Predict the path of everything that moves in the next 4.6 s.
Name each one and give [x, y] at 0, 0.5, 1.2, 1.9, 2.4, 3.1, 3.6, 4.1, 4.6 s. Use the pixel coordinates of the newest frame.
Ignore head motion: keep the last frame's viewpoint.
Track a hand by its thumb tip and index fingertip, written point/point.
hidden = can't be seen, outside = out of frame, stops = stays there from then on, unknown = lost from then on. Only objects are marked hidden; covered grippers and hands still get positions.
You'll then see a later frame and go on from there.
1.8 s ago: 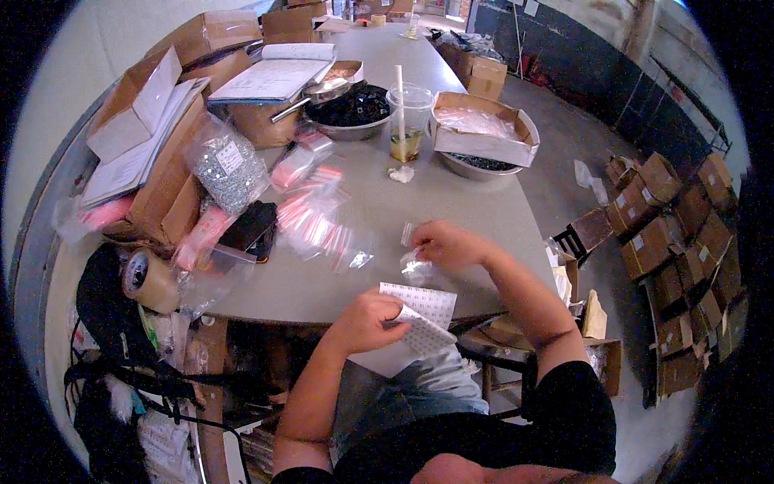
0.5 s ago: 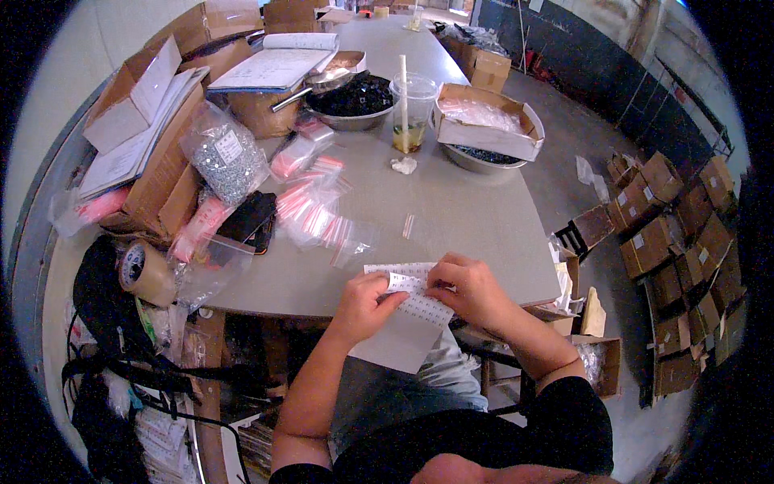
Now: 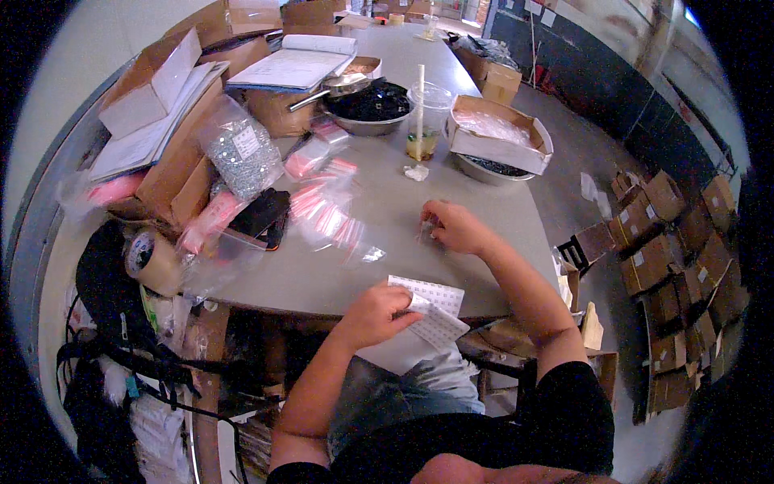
small clear zip bag: [368, 250] [360, 255] [375, 259] [375, 259] [375, 259] [375, 259] [375, 259] [385, 252] [406, 223]
right hand: [432, 233]/[429, 218] [372, 262]/[367, 242] [397, 225]/[403, 220] [434, 290]/[437, 280] [444, 269]/[443, 263] [402, 230]/[400, 216] [397, 252]/[398, 243] [396, 242]/[404, 237] [402, 217]/[410, 207]

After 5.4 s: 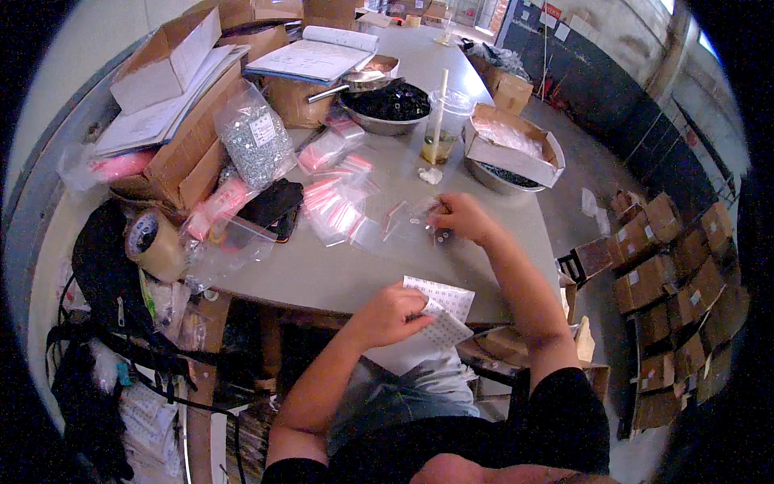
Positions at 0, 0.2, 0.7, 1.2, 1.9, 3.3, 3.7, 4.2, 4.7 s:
white sticker sheets: [428, 325] [427, 326] [428, 325] [428, 325] [428, 324] [372, 318] [379, 322] [398, 314] [400, 311]
left hand: [433, 321]/[411, 317] [431, 321]/[410, 317] [433, 322]/[412, 317] [430, 321]/[411, 316] [431, 321]/[410, 316] [364, 284]/[361, 273] [375, 293]/[372, 286] [386, 309]/[383, 302] [386, 319]/[377, 313]
right hand: [430, 223]/[434, 217] [415, 221]/[421, 214] [436, 222]/[445, 220] [417, 220]/[419, 213] [451, 232]/[450, 223] [369, 278]/[368, 265] [383, 283]/[387, 275] [417, 232]/[414, 220] [418, 233]/[414, 218]

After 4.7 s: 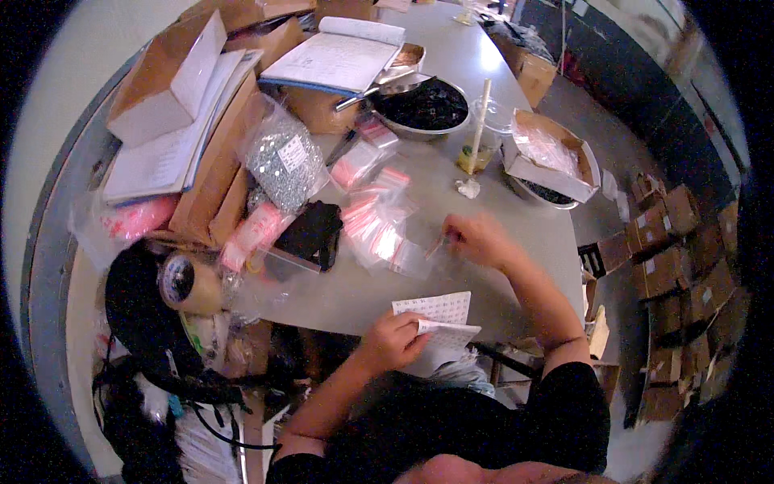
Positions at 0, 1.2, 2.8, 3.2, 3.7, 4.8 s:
white sticker sheets: [439, 330] [471, 323] [471, 319] [471, 319] [471, 320] [465, 328]
small clear zip bag: [443, 248] [444, 238] [444, 238] [444, 238] [446, 245] [447, 232]
left hand: [426, 337]/[418, 332] [460, 334]/[456, 326] [462, 325]/[450, 324] stops
right hand: [455, 247]/[451, 231] [447, 300]/[443, 292] [469, 235]/[466, 225] [466, 235]/[463, 217] [445, 247]/[444, 237] [442, 216]/[443, 209]

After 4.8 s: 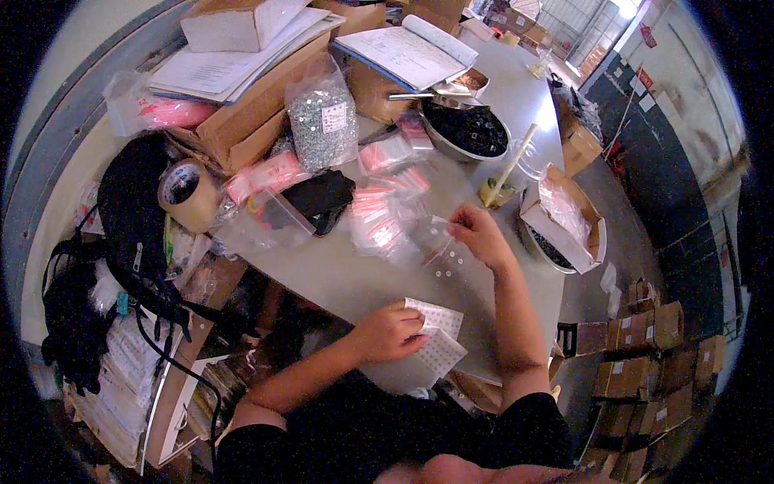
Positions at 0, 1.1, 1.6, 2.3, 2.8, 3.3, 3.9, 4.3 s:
white sticker sheets: [428, 345] [423, 352] stops
small clear zip bag: hidden hidden hidden hidden [412, 248] [423, 255] [435, 264] [537, 216]
right hand: [446, 234]/[450, 227] [575, 212]/[587, 198] [423, 323]/[428, 312] [414, 300]/[416, 286] [417, 248]/[422, 240] [421, 254]/[429, 246] [443, 267]/[447, 255] [539, 220]/[544, 218]

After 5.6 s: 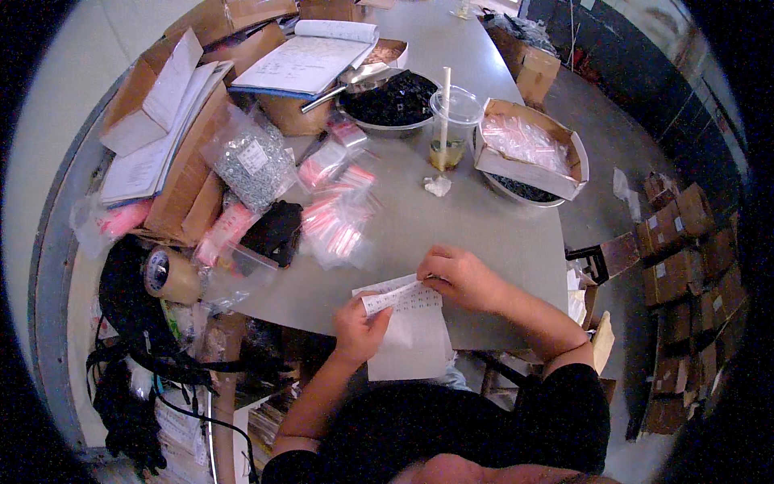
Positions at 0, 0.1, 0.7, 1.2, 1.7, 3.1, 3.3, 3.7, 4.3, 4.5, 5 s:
small clear zip bag: hidden hidden hidden [360, 234] [385, 239] [406, 236] stops
left hand: [388, 309]/[385, 298] [388, 308]/[386, 297] [395, 311]/[393, 300] [408, 324]/[406, 312] [408, 323]/[404, 312] [398, 329]/[399, 321] [398, 327]/[399, 318] [395, 329]/[399, 319] [399, 329]/[400, 322] [401, 328]/[402, 321] [402, 326]/[403, 316]
right hand: [427, 287]/[424, 277] [428, 286]/[424, 278] [438, 278]/[432, 271] [367, 242]/[366, 226] [392, 241]/[390, 225] [422, 288]/[426, 275] [419, 288]/[424, 280] [420, 291]/[431, 288] [430, 296]/[428, 289] [432, 297]/[430, 288] [453, 245]/[450, 237]

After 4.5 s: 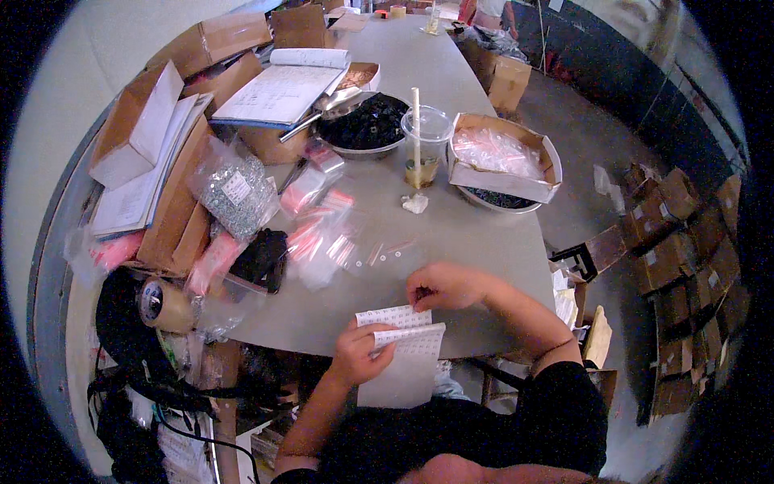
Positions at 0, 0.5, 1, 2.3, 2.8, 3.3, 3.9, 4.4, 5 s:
pile of red-striped zip bags: [322, 241] [322, 241] [322, 241] [322, 241] [322, 241] [322, 241] [323, 244] [340, 252] [341, 251]
small clear zip bag: [388, 253] [388, 253] [388, 253] [376, 262] [458, 148] hidden hidden hidden hidden
right hand: [418, 311]/[416, 303] [435, 260]/[431, 252] [416, 247]/[413, 232] [382, 277]/[382, 248] [460, 169]/[465, 158] [484, 157]/[485, 143] [342, 293]/[324, 260] [404, 283]/[393, 259] [409, 320]/[405, 311]

